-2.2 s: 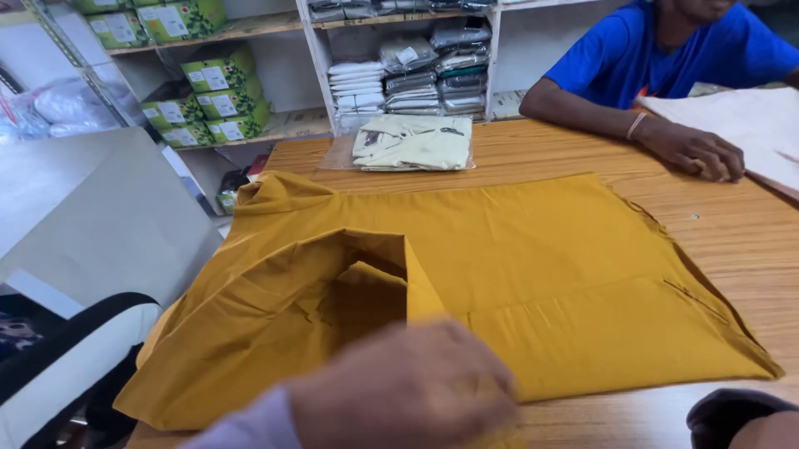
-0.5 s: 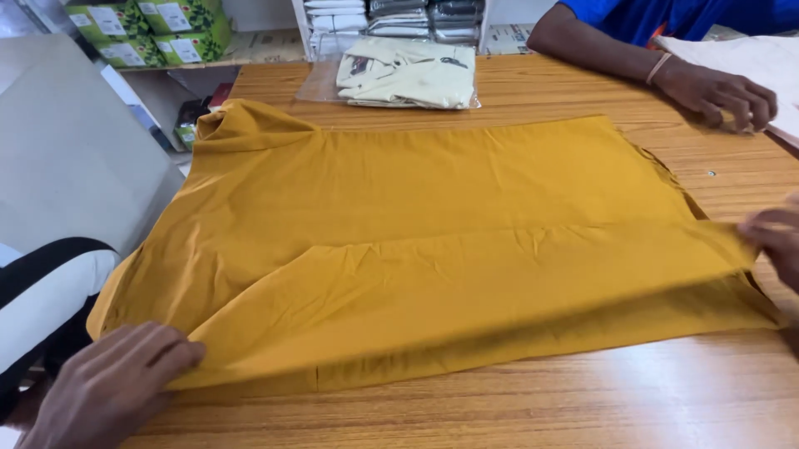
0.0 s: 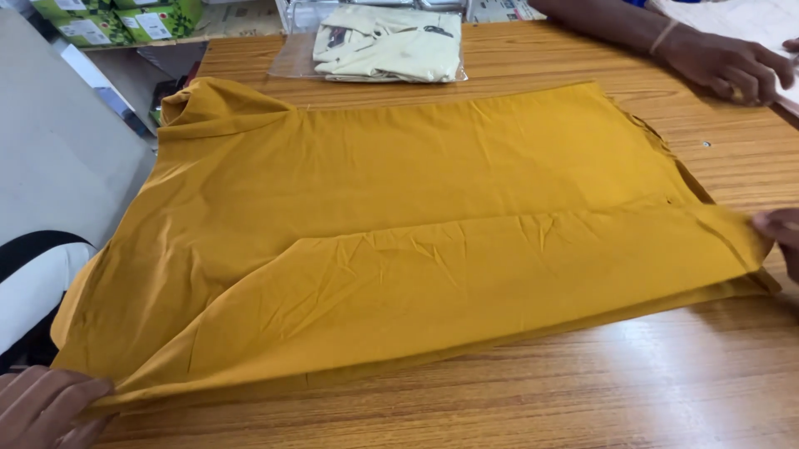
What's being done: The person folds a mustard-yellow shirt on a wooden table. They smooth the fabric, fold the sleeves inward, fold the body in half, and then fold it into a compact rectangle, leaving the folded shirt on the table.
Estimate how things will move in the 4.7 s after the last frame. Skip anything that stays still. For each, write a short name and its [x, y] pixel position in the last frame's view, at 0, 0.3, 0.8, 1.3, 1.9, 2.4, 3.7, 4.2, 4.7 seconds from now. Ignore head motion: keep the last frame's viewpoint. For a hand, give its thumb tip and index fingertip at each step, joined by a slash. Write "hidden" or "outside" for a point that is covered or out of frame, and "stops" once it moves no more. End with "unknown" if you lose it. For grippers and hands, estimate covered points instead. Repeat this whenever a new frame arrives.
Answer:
mustard-yellow shirt: [399, 231] [388, 234] [424, 227] [398, 209] [391, 215] [380, 224] [387, 176] stops
left hand: [97, 411]/[102, 385] [85, 424]/[95, 397] [263, 341]/[259, 312] [436, 307]/[467, 262] [418, 339]/[450, 275] [381, 371]/[416, 271] [497, 205]/[492, 195] [519, 199]/[507, 190] [523, 197]/[504, 194]
right hand: [738, 243]/[734, 231] [734, 265]/[710, 241] [644, 253]/[634, 233] [492, 297]/[462, 221] [532, 271]/[507, 201] [576, 291]/[559, 209] [609, 205]/[608, 187] [620, 186]/[626, 174] [619, 190]/[618, 187]

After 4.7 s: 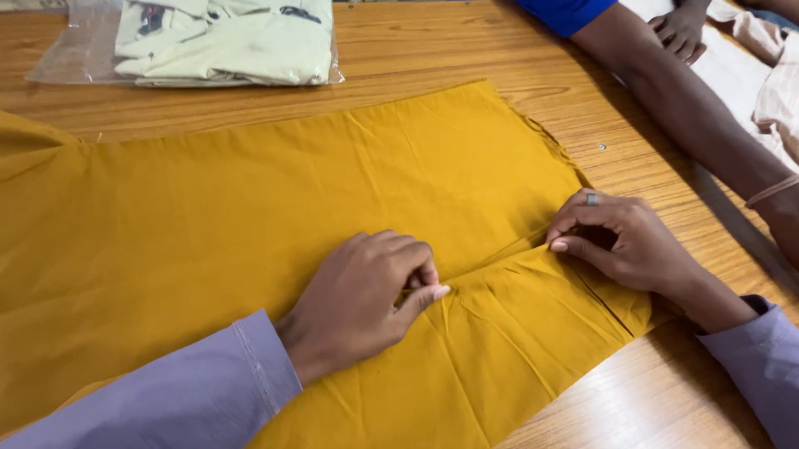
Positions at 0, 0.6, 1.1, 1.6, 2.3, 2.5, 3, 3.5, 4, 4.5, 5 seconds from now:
mustard-yellow shirt: [262, 268] [257, 276] [265, 276] [264, 264] [263, 288] [264, 292] [252, 301] [247, 322] [251, 338] [239, 340] [248, 344]
left hand: [445, 295]/[421, 288] [447, 305]/[426, 296] [466, 320]/[442, 300] [453, 306]/[432, 305] [463, 337]/[454, 322] [473, 345]/[454, 326] [465, 372]/[443, 333] [467, 379]/[411, 406] [462, 412]/[414, 435] [448, 407]/[419, 418] [464, 383]/[433, 339]
right hand: [554, 244]/[553, 239] [549, 261]/[541, 239] [509, 300]/[502, 276] [472, 312]/[474, 298] [506, 323]/[508, 297] [500, 339]/[493, 306] [512, 352]/[517, 308] [530, 342]/[530, 327] [540, 359]/[541, 357] [569, 334]/[572, 327] [551, 312]/[551, 305]

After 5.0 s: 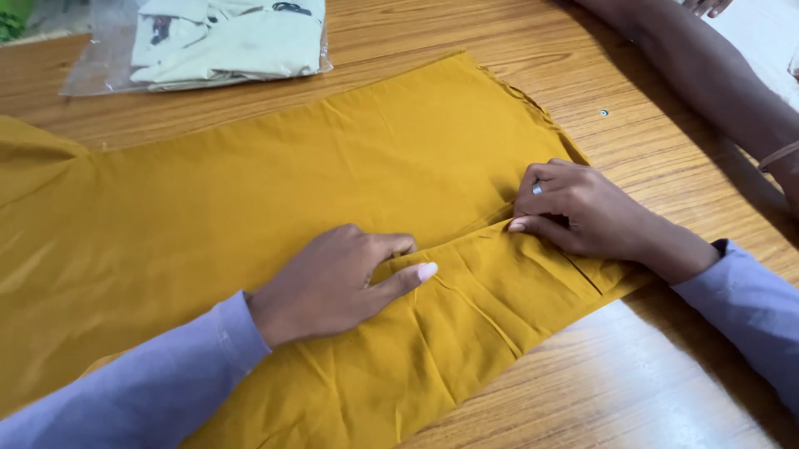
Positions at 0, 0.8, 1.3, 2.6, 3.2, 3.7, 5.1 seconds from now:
mustard-yellow shirt: [250, 256] [275, 243] [256, 247] [238, 278] [207, 288] [227, 273] [266, 263]
left hand: [428, 276]/[408, 253] [450, 270]/[474, 220] [455, 276]/[475, 224] [446, 294]/[456, 227] outside/[239, 337] [138, 448]/[144, 337] outside/[402, 400]
right hand: [517, 229]/[517, 223] [505, 222]/[507, 211] [502, 213]/[514, 199] [487, 328]/[453, 207] [489, 318]/[443, 205] [502, 294]/[459, 187] [573, 158]/[514, 116]

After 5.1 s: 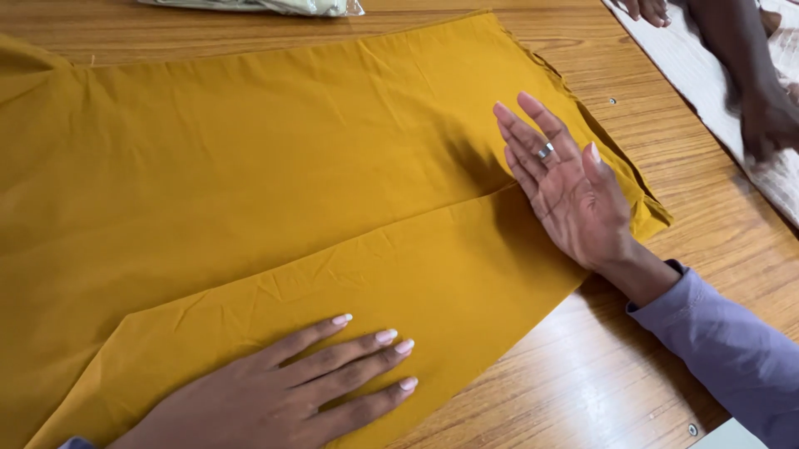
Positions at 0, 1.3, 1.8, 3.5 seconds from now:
mustard-yellow shirt: [262, 237] [332, 240] [329, 183] [283, 257]
left hand: [349, 447]/[404, 382] [650, 198]/[610, 291] [543, 274]/[504, 370] unknown
right hand: [589, 143]/[524, 98] [629, 124]/[527, 107] [641, 108]/[541, 95] [505, 241]/[487, 180]

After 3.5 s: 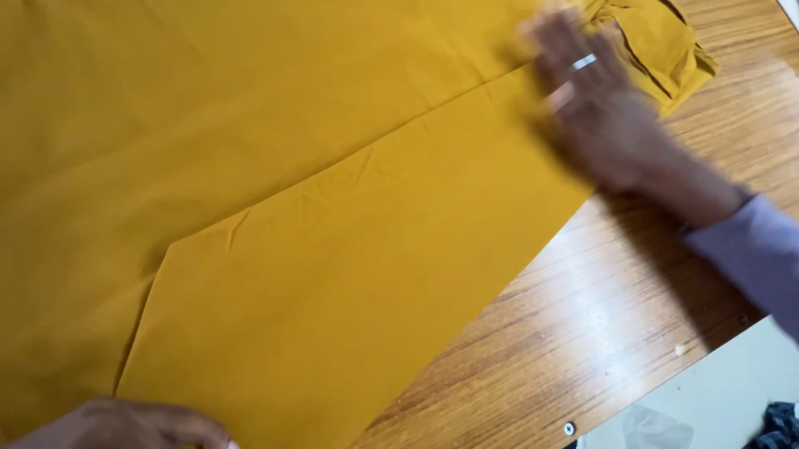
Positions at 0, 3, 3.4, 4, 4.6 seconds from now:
mustard-yellow shirt: [287, 143] [313, 84] [322, 129] [271, 143] [271, 145]
right hand: [528, 116]/[511, 46] [207, 205]/[193, 174] [215, 202]/[187, 166] [212, 209]/[173, 166] [218, 213]/[166, 169]

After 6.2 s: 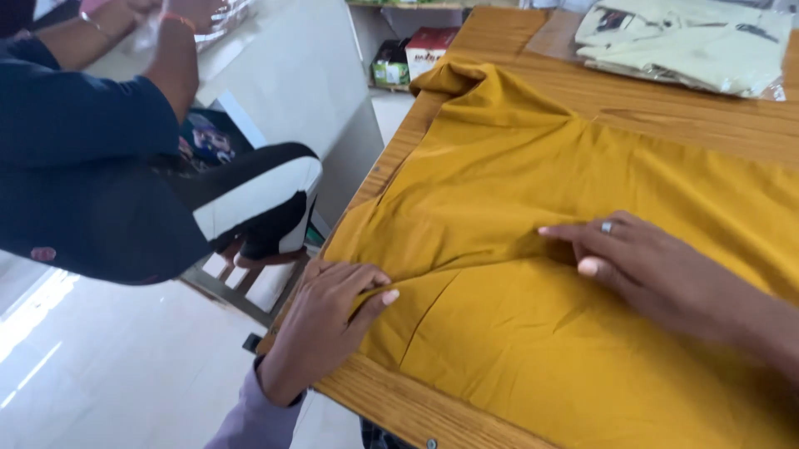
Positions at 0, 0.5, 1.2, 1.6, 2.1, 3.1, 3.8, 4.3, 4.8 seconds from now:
mustard-yellow shirt: [612, 262] [620, 262] [634, 270] [627, 281] [652, 259] [649, 269] [643, 261] [650, 275] [650, 281]
left hand: [392, 293]/[379, 283] [390, 299]/[374, 287] [370, 288]/[349, 275] [375, 307]/[365, 299] [324, 275]/[308, 296] [361, 283]/[348, 272] [467, 348]/[454, 258] [457, 347]/[448, 260] [455, 345]/[447, 261]
right hand: [573, 268]/[546, 232] [537, 245]/[540, 238] [537, 245]/[535, 237] [528, 255]/[534, 247] [562, 219]/[567, 215] [548, 238]/[553, 216] [578, 372]/[574, 267] [681, 419]/[672, 306] [724, 423]/[716, 319]

